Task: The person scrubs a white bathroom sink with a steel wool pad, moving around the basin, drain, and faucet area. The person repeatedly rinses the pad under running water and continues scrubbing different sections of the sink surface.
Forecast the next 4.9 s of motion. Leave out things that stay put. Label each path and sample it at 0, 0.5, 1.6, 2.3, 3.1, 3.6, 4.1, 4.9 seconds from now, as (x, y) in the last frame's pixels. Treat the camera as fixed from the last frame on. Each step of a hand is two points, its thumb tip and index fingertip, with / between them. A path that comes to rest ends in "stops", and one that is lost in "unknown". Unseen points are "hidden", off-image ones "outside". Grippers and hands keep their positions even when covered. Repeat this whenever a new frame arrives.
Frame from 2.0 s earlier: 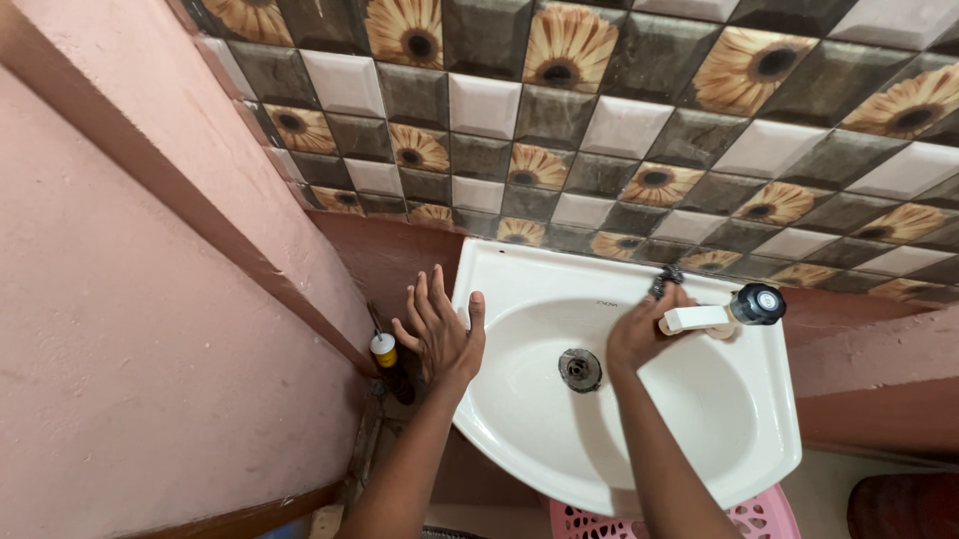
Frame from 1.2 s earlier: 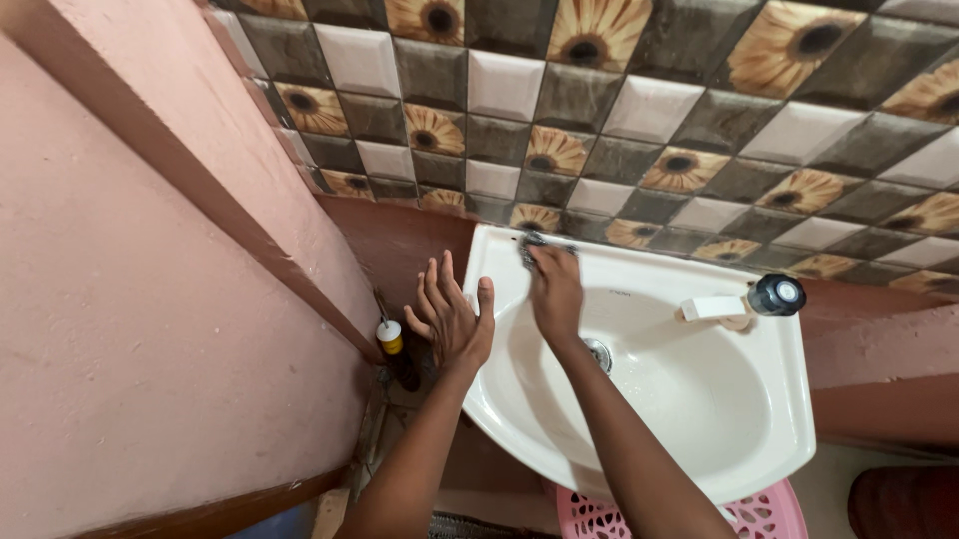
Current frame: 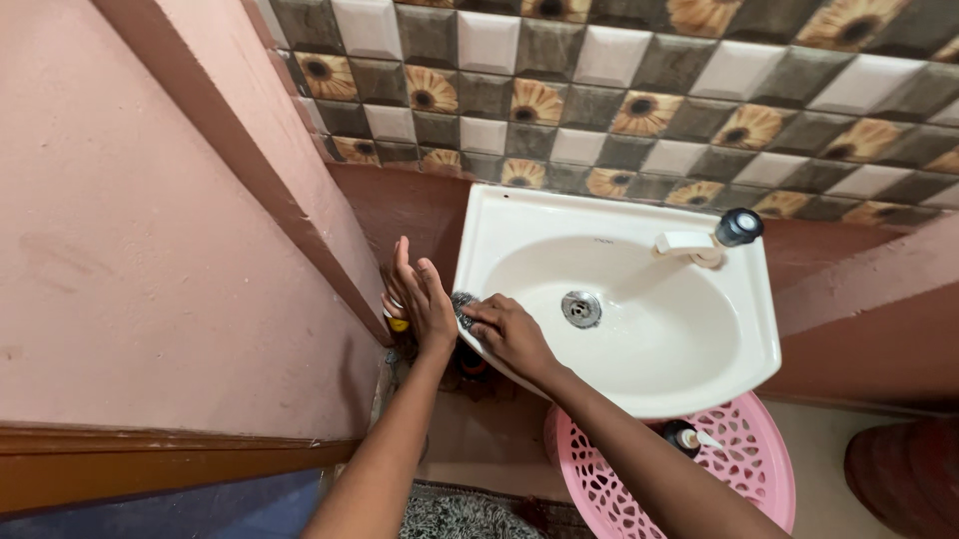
steel wool pad: (465, 307) (688, 380) (459, 309) (533, 371) (684, 349) (497, 264) (572, 250) (576, 264)
left hand: (423, 262)/(401, 240) (521, 305)/(499, 266) (392, 301)/(368, 274) (487, 286)/(470, 250) (514, 293)/(488, 256) (483, 269)/(449, 236) stops
right hand: (473, 326)/(462, 308) (708, 401)/(681, 387) (450, 335)/(462, 324) (539, 402)/(547, 378) (688, 376)/(659, 358) (499, 257)/(505, 257) (577, 247)/(588, 246) (581, 265)/(598, 253)

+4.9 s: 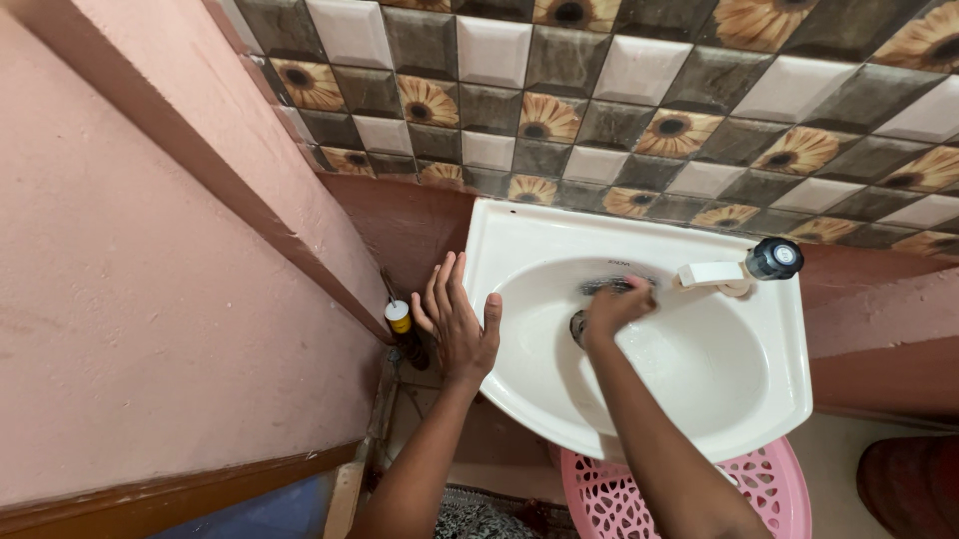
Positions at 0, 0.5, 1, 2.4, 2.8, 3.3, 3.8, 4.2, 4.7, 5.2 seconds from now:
steel wool pad: (604, 286) (572, 306) (552, 375) (625, 400) (559, 309) (603, 419) (655, 292) (526, 273) (674, 284) (501, 354)
right hand: (609, 287)/(629, 277) (557, 323)/(546, 306) (564, 395)/(541, 363) (645, 410)/(620, 392) (557, 346)/(546, 332) (594, 407)/(608, 407) (668, 290)/(672, 300) (535, 284)/(534, 282) (669, 283)/(690, 295) (506, 333)/(501, 340)

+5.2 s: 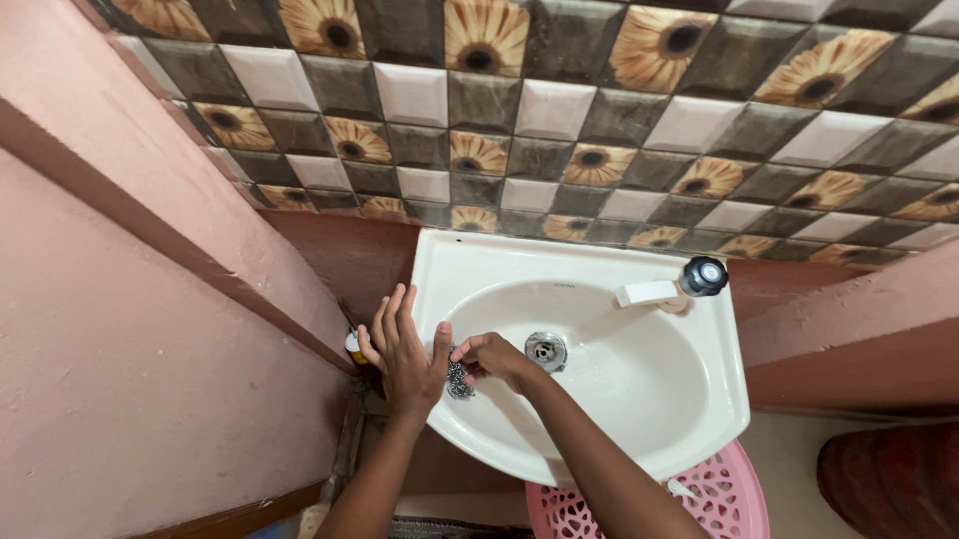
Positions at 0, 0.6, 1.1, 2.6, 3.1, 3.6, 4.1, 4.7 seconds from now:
steel wool pad: (457, 377) (634, 432) (524, 336) (602, 443) (632, 319) (696, 319) (691, 307) (722, 262)
left hand: (447, 325)/(411, 292) (449, 327)/(416, 292) (448, 326)/(413, 291) (452, 327)/(418, 292) (451, 329)/(417, 293) (526, 334)/(497, 287) (677, 294)/(659, 258) (677, 296)/(661, 259)
right hand: (461, 356)/(457, 363) (623, 411)/(631, 405) (513, 354)/(515, 347) (587, 439)/(589, 426) (654, 351)/(638, 339) (704, 322)/(706, 315) (701, 303)/(701, 294) (703, 283)/(704, 267)

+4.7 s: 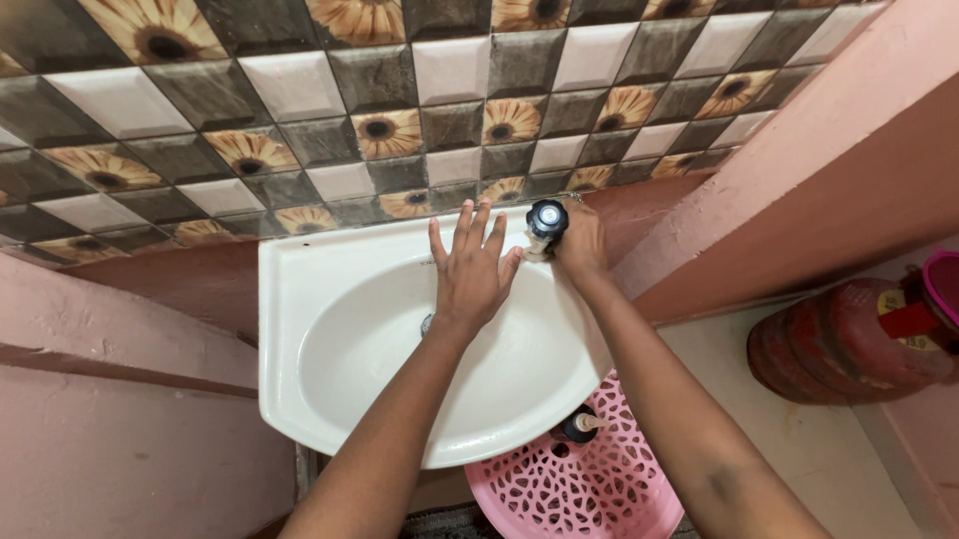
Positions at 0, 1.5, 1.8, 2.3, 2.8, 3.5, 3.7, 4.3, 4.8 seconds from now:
steel wool pad: (571, 201) (326, 437) (287, 318) (442, 251) (487, 243) (544, 234) (555, 230) (513, 229) (534, 228)
left hand: (519, 249)/(500, 215) (319, 287)/(315, 252) (250, 296)/(248, 262) (307, 282)/(282, 255) (304, 276)/(283, 246) (304, 275)/(277, 245) (301, 276)/(260, 245) stops
right hand: (559, 226)/(556, 210) (333, 448)/(321, 431) (275, 348)/(266, 327) (429, 270)/(441, 245) (549, 213)/(571, 222) (511, 225)/(548, 220) (535, 209)/(568, 215) (490, 232)/(526, 216) (506, 232)/(541, 225)

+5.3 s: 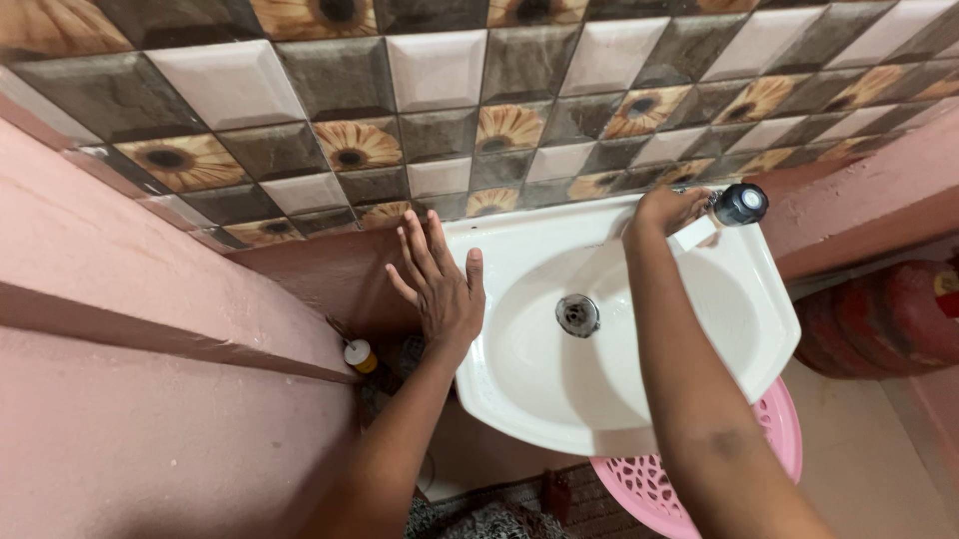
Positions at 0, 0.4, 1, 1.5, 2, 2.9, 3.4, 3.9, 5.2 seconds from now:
steel wool pad: (597, 219) (525, 235) (469, 234) (477, 229) (615, 213) (709, 193) (695, 198) (681, 203) (477, 231)
left hand: (479, 250)/(432, 211) (478, 251)/(434, 212) (475, 250)/(431, 214) (478, 249)/(434, 212) (482, 247)/(438, 210) (474, 246)/(430, 211) (476, 247)/(432, 211) (475, 245)/(432, 209) (436, 260)/(398, 227)
right hand: (673, 187)/(712, 189) (513, 264)/(518, 231) (476, 273)/(465, 249) (475, 262)/(466, 243) (576, 222)/(621, 203) (674, 182)/(692, 169) (697, 177)/(711, 174) (658, 188)/(693, 175) (484, 267)/(461, 242)

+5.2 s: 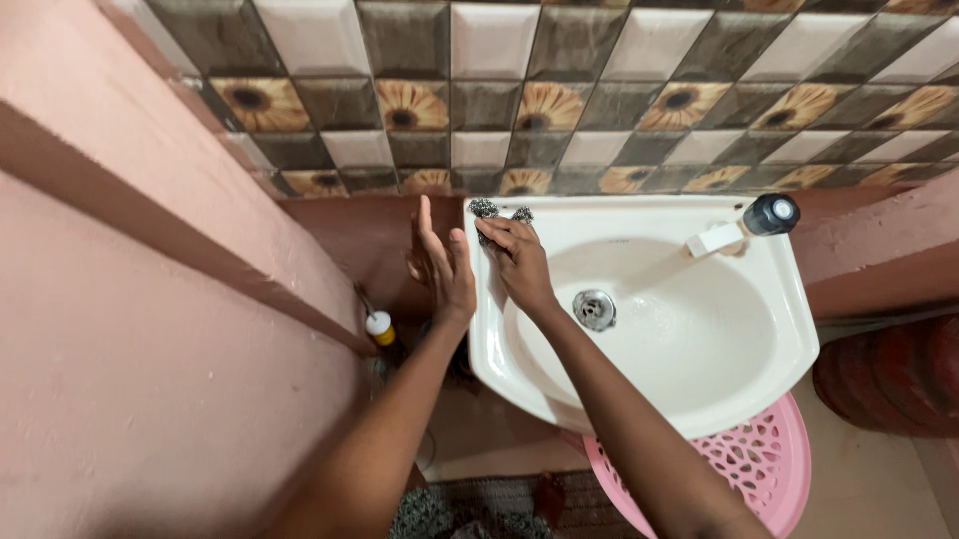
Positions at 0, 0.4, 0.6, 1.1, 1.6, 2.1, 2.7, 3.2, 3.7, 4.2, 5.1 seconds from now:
steel wool pad: (493, 216) (591, 210) (554, 199) (457, 189) hidden hidden (441, 312) (443, 239) (442, 302) (553, 414) (602, 428)
left hand: (451, 233)/(421, 203) (418, 262)/(390, 233) (410, 271)/(384, 242) (396, 278)/(380, 247) (379, 278)/(366, 244) (366, 296)/(353, 260) (378, 309)/(364, 274) (397, 290)/(382, 255) (411, 315)/(393, 283) (428, 343)/(420, 307) (499, 359)/(472, 314)
right hand: (496, 250)/(477, 224) (583, 236)/(567, 219) (560, 222)/(554, 206) (470, 207)/(458, 195) (451, 215)/(453, 215) (433, 328)/(434, 318) (467, 339)/(453, 328) (461, 250)/(445, 245) (461, 323)/(449, 316) (568, 441)/(549, 433) (618, 445)/(610, 433)

